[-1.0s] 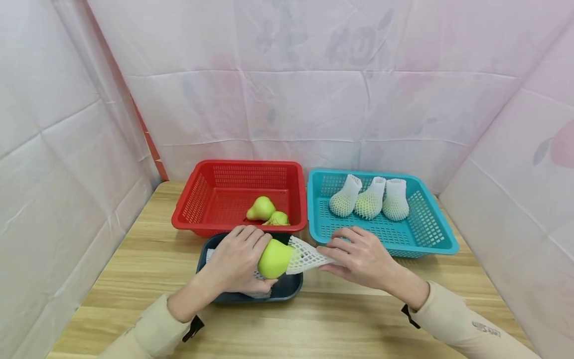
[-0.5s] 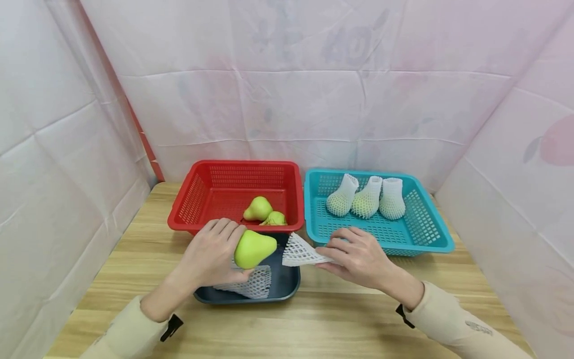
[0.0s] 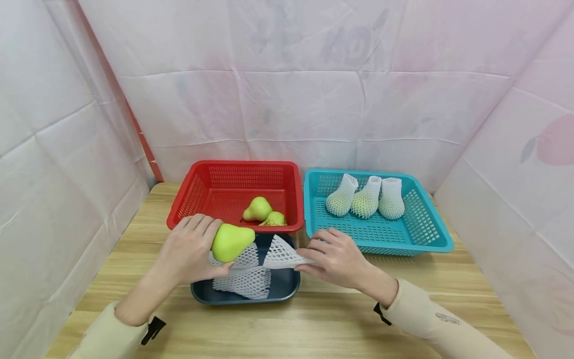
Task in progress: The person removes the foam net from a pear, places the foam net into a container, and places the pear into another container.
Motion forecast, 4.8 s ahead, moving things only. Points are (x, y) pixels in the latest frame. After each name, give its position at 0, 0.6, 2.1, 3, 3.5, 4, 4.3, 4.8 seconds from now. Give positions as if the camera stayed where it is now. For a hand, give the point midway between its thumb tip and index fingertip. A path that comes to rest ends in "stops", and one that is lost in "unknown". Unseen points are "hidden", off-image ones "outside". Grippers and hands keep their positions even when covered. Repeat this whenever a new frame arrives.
green pear: (231, 242) (226, 240) (229, 239) (226, 219) (225, 206) (225, 202) (226, 204) (227, 210)
left hand: (233, 247) (227, 246) (229, 245) (227, 224) (227, 210) (227, 205) (228, 206) (229, 211)
right hand: (304, 263) (294, 259) (281, 265) (314, 264) (329, 266) stops

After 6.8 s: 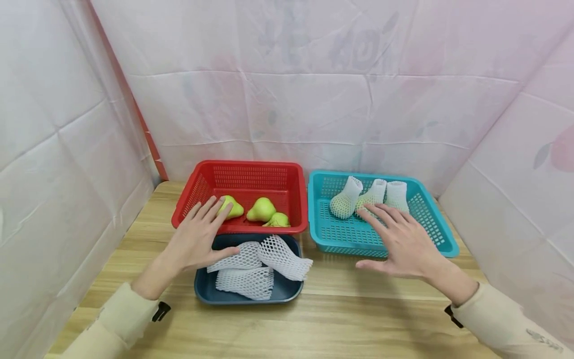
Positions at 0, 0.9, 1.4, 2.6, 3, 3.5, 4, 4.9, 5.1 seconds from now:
left hand: (241, 230) (248, 255) (247, 257) stops
right hand: (367, 239) (398, 216) (414, 211) (420, 204) (416, 204) (408, 207) (407, 212) (411, 214) (415, 212)

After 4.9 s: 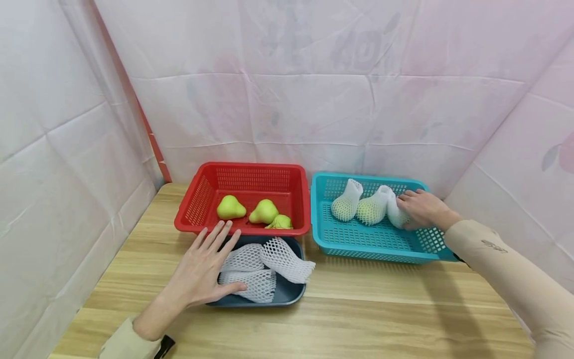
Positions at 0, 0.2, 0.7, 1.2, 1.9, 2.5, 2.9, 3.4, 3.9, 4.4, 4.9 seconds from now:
green pear: (401, 214) (404, 214) (412, 207) (412, 205) (398, 210) (379, 217) (363, 222) (342, 233) (323, 244) (310, 251) (301, 256)
white foam net: (396, 209) (398, 208) (406, 200) (408, 197) (399, 202) (384, 212) (371, 220) (350, 233) (332, 247) (319, 255) (310, 261)
left hand: (250, 261) (250, 262) (249, 262) (249, 262) (250, 262) (251, 262) (254, 259) (260, 256) (271, 255) (285, 256) (298, 261)
right hand: (413, 218) (417, 215) (428, 210) (432, 210) (417, 215) (398, 220) (382, 227) (358, 234) (340, 250) (324, 259) (314, 265)

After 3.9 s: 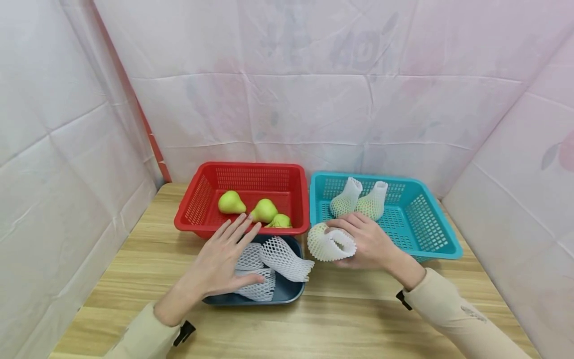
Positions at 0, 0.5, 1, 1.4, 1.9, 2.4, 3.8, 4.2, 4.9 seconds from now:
green pear: (322, 242) (309, 249) (301, 254) (294, 259) (290, 264) (288, 266) (283, 265) (284, 265) (288, 266)
white foam net: (330, 244) (318, 253) (310, 259) (304, 264) (301, 268) (302, 268) (291, 266) stops
left hand: (270, 254) (284, 254) (297, 259) (302, 264) (301, 269) (299, 269) (291, 267) (292, 268) (297, 270)
right hand: (338, 247) (323, 257) (313, 263) (309, 265) (305, 268) (307, 268) (308, 277) (303, 274) (302, 268)

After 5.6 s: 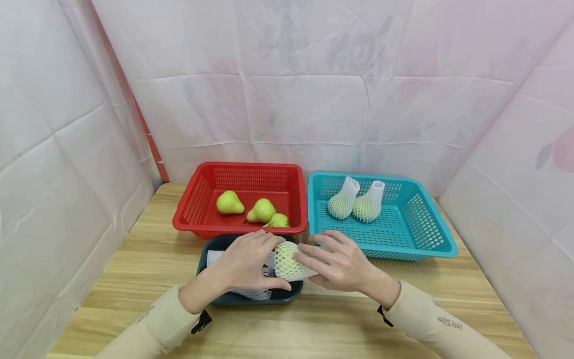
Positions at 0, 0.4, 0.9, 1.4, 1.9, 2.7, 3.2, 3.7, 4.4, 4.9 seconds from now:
green pear: (289, 261) (291, 261) (294, 260) (296, 259) (294, 260) (290, 261) (287, 262) (283, 260) (273, 259) (263, 254)
white foam net: (294, 262) (296, 262) (300, 262) (302, 261) (299, 262) (296, 263) (300, 263) (305, 261) (313, 262) (313, 264)
left hand: (297, 268) (296, 268) (291, 264) (285, 262) (288, 262) (292, 265) (289, 265) (289, 264) (275, 264) (264, 259)
right hand: (307, 264) (308, 266) (313, 265) (314, 263) (312, 265) (308, 266) (310, 264) (317, 263) (325, 265) (326, 266)

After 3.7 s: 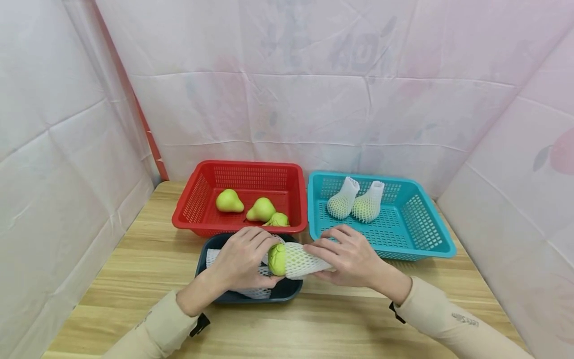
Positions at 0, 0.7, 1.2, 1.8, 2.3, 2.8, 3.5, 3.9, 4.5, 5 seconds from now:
green pear: (283, 259) (273, 258) (263, 253) (254, 248) (243, 245) (238, 239) (233, 237) (232, 234) (231, 221) (230, 210)
white foam net: (305, 260) (313, 261) (314, 263) (304, 269) (285, 276) (262, 281) (248, 279) (254, 282) (262, 280) (262, 280)
left hand: (289, 263) (275, 263) (264, 257) (255, 253) (245, 249) (238, 245) (233, 243) (232, 241) (229, 225) (230, 215)
right hand: (317, 263) (325, 264) (326, 266) (315, 272) (295, 279) (272, 284) (260, 283) (266, 283) (295, 268) (323, 262)

